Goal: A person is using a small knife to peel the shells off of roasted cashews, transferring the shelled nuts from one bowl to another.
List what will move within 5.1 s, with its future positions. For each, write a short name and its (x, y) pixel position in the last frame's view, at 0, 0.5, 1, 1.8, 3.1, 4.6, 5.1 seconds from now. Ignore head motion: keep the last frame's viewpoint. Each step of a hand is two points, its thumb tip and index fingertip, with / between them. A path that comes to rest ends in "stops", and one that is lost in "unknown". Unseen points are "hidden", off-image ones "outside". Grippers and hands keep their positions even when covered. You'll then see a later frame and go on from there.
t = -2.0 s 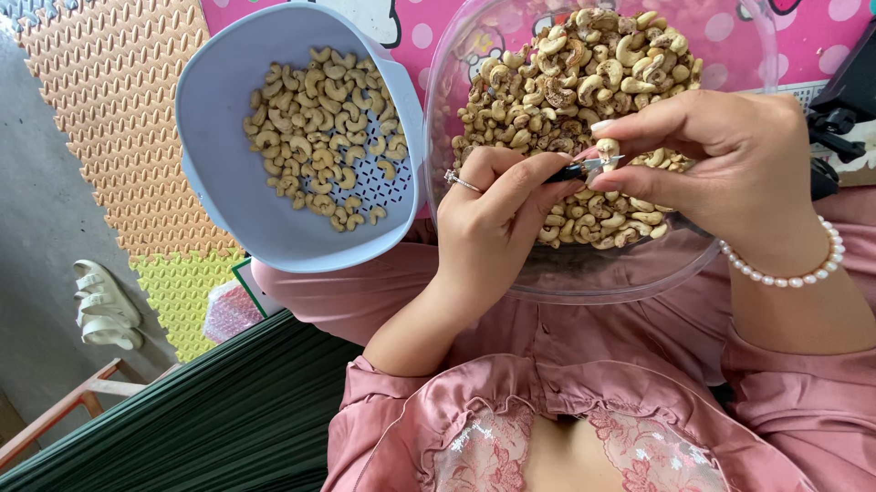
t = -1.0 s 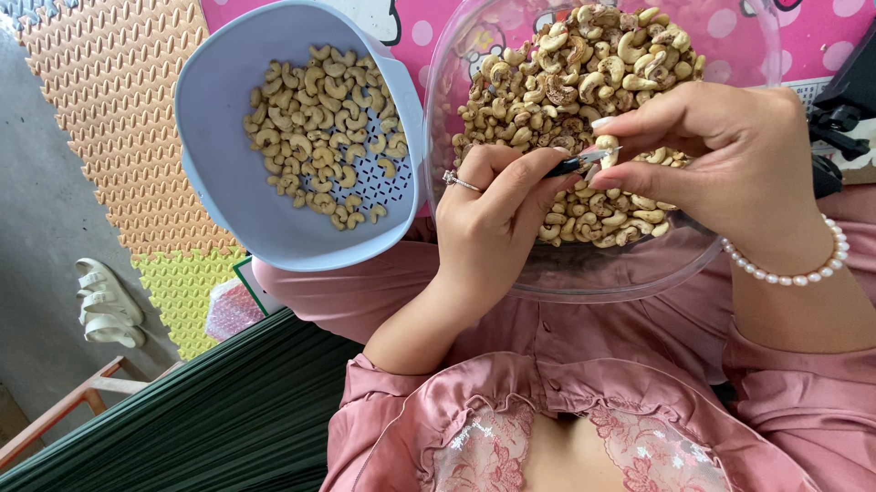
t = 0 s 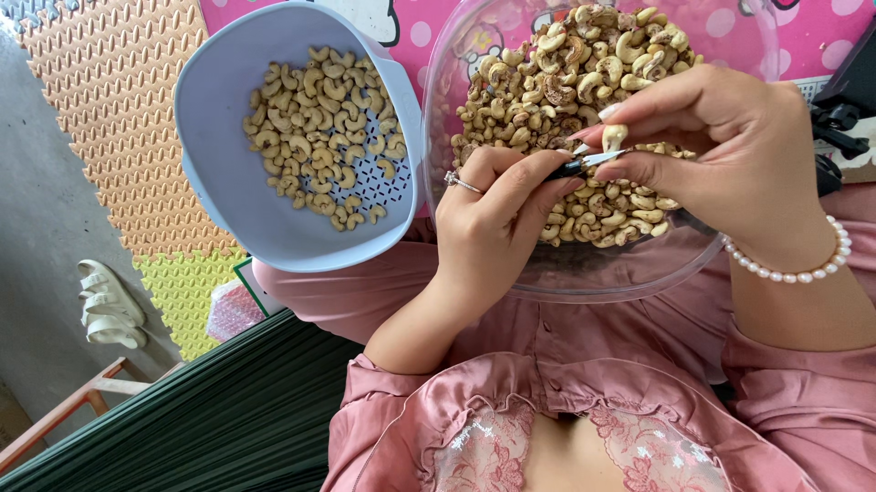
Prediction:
small black-handled knife: (565, 169) (561, 168) (560, 168) (550, 170) (529, 163) (255, 195) (457, 139)
left hand: (565, 178)/(561, 157) (559, 177)/(555, 156) (560, 176)/(556, 155) (555, 176)/(548, 155) (539, 169)/(528, 145) (297, 160)/(198, 137) (501, 150)/(456, 164)
right hand: (592, 175)/(615, 114) (592, 178)/(615, 122) (591, 172)/(610, 118) (601, 166)/(607, 114) (599, 165)/(616, 111) (617, 99)/(630, 62) outside

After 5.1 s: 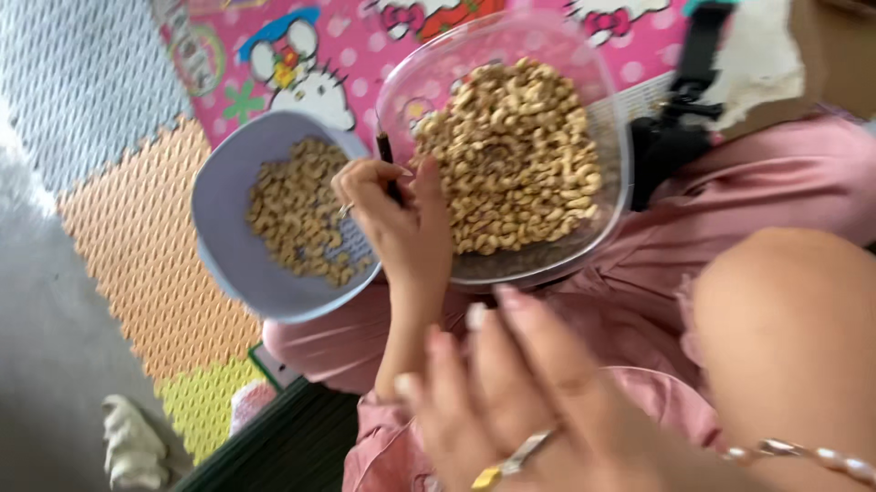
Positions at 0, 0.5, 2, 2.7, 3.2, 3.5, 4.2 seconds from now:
small black-handled knife: (389, 164) (419, 139) (428, 134) (463, 196) (439, 236) (413, 139) hidden
left hand: (421, 164)/(394, 183) (434, 159)/(429, 133) (442, 146)/(436, 121) (456, 148)/(449, 127) (442, 186)/(435, 195) (422, 131)/(397, 82) (452, 189)/(436, 176)
right hand: (436, 396)/(402, 370) (546, 189)/(526, 197) (505, 161)/(499, 152) (543, 168)/(526, 159) (503, 166)/(492, 164) (497, 167)/(488, 157) unknown

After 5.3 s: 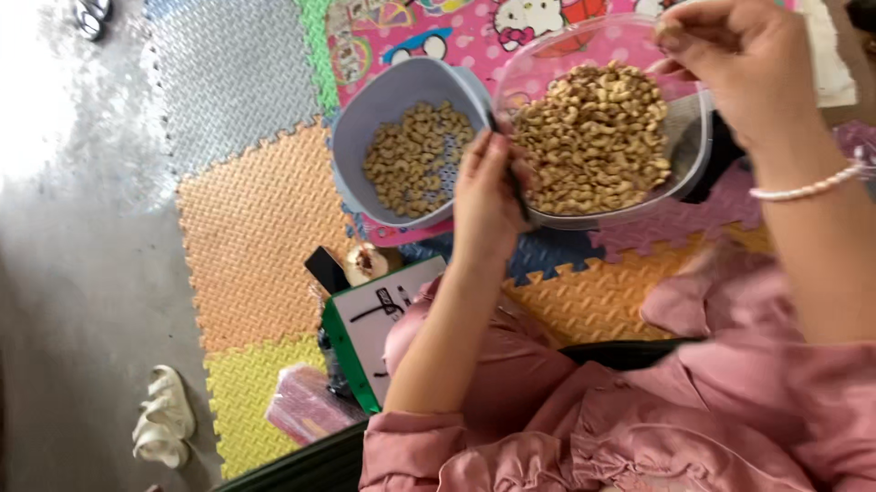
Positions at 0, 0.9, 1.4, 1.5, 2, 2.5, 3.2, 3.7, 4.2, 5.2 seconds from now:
small black-handled knife: (509, 167) (564, 91) (585, 107) (581, 107) (584, 104) (584, 110) (590, 108) (597, 106) stops
cashew nut: hidden (611, 84) (606, 75) (600, 78) (610, 96) (612, 98) (620, 104) (630, 99) (632, 95) (633, 109)
left hand: (503, 144)/(498, 135) (570, 93)/(568, 85) (593, 110)/(584, 95) (588, 113)/(580, 95) (589, 114)/(592, 84) (594, 117)/(590, 83) (598, 117)/(594, 83) (599, 119)/(599, 78) (595, 135)/(600, 88) (598, 128)/(602, 82)
right hand: (658, 39)/(662, 27) (620, 80)/(614, 69) (610, 70)/(606, 69) (606, 75)/(602, 68) (615, 97)/(616, 89) (615, 102)/(620, 91) (624, 108)/(631, 99) (634, 99)/(640, 89) (636, 92)/(641, 88) (634, 113)/(639, 103)

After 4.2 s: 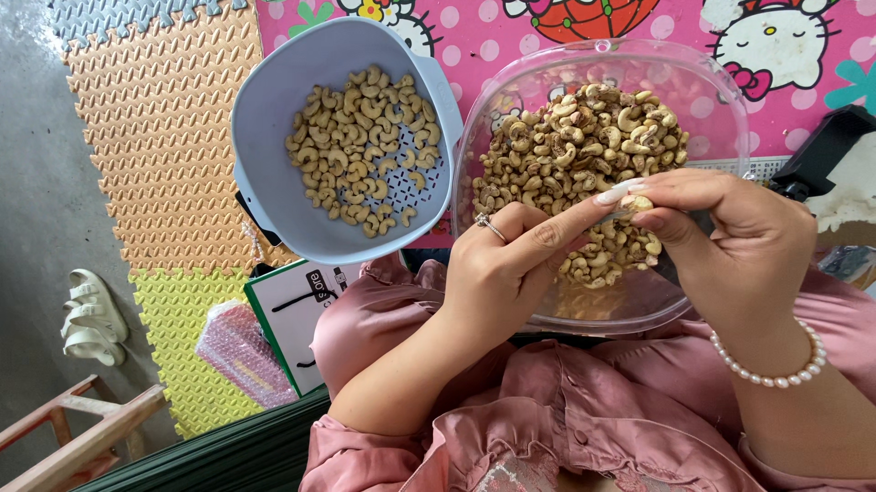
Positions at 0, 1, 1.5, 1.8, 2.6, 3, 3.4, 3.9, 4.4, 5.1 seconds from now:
cashew nut: (635, 204) (632, 207) (626, 210) (627, 206) (613, 212) (628, 198) (629, 205) (627, 204) stops
left hand: (572, 239)/(594, 207) (578, 237)/(598, 199) (565, 229)/(595, 196) (580, 235)/(598, 199) (559, 219)/(583, 184) (569, 233)/(593, 197) (572, 232)/(598, 201) (574, 232)/(600, 201) (571, 233)/(598, 200) (575, 234)/(593, 194)
right hand: (640, 205)/(650, 194) (630, 215)/(642, 200) (630, 212)/(640, 203) (629, 208)/(638, 193) (619, 212)/(626, 199) (630, 202)/(634, 181) (629, 206)/(643, 189) (628, 206)/(642, 192) (628, 207)/(644, 196) (625, 202)/(638, 191)

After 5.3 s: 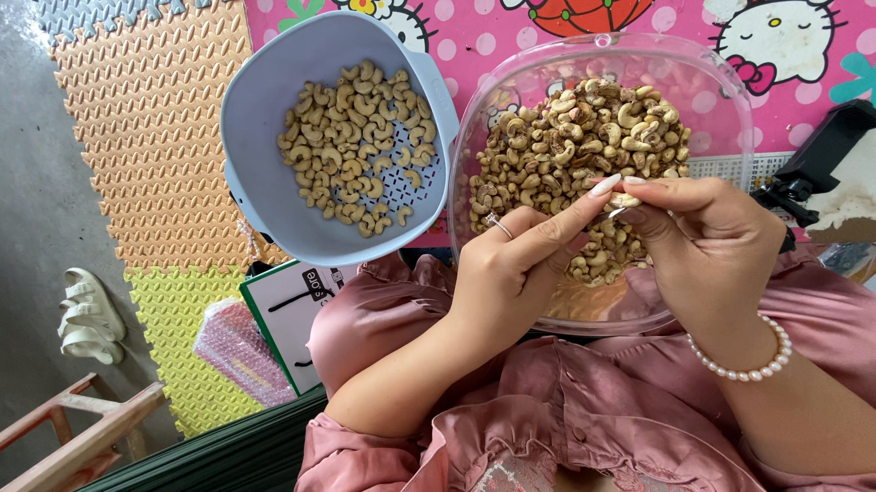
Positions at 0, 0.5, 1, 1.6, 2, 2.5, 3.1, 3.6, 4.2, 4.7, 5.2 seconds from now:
small black-handled knife: (587, 225) (587, 223) (576, 215) (560, 213) (574, 207) (588, 215) (581, 218) (581, 219) (581, 212) (585, 218) (585, 219)
cashew nut: (624, 201) (622, 200) (614, 195) (604, 187) (612, 180) (626, 191) stops
left hand: (577, 238)/(593, 197) (577, 236)/(595, 194) (576, 229)/(592, 185) (570, 217)/(588, 176) (573, 222)/(589, 177) (580, 229)/(598, 190) (548, 232)/(591, 193) (549, 235)/(590, 193) (573, 225)/(596, 186) (575, 232)/(596, 191) (567, 235)/(596, 193)
right hand: (628, 201)/(640, 189) (624, 200)/(637, 189) (617, 195)/(628, 183) (610, 188)/(617, 177) (611, 189)/(619, 164) (629, 198)/(637, 185) (624, 199)/(638, 186) (621, 201)/(635, 189) (623, 197)/(630, 170) (620, 196)/(629, 177) (619, 197)/(628, 178)

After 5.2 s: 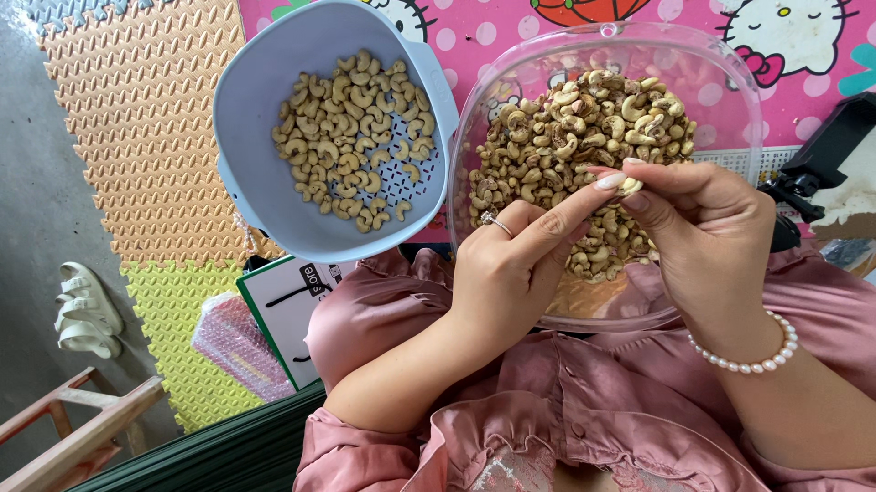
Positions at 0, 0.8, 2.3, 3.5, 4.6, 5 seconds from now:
small black-handled knife: (586, 216) (584, 217) (586, 214) (540, 243) (436, 219) (262, 230)
cashew nut: (630, 187) (626, 190) (627, 187) (617, 209) hidden hidden
left hand: (567, 231)/(598, 190) (555, 230)/(596, 188) (562, 226)/(595, 185) (581, 240)/(580, 230) (486, 206)/(475, 188) (302, 189)/(243, 150)
right hand: (621, 193)/(630, 173) (619, 191)/(631, 180) (623, 193)/(634, 174) (626, 211)/(630, 199) (596, 179)/(611, 155) (617, 174)/(621, 164)

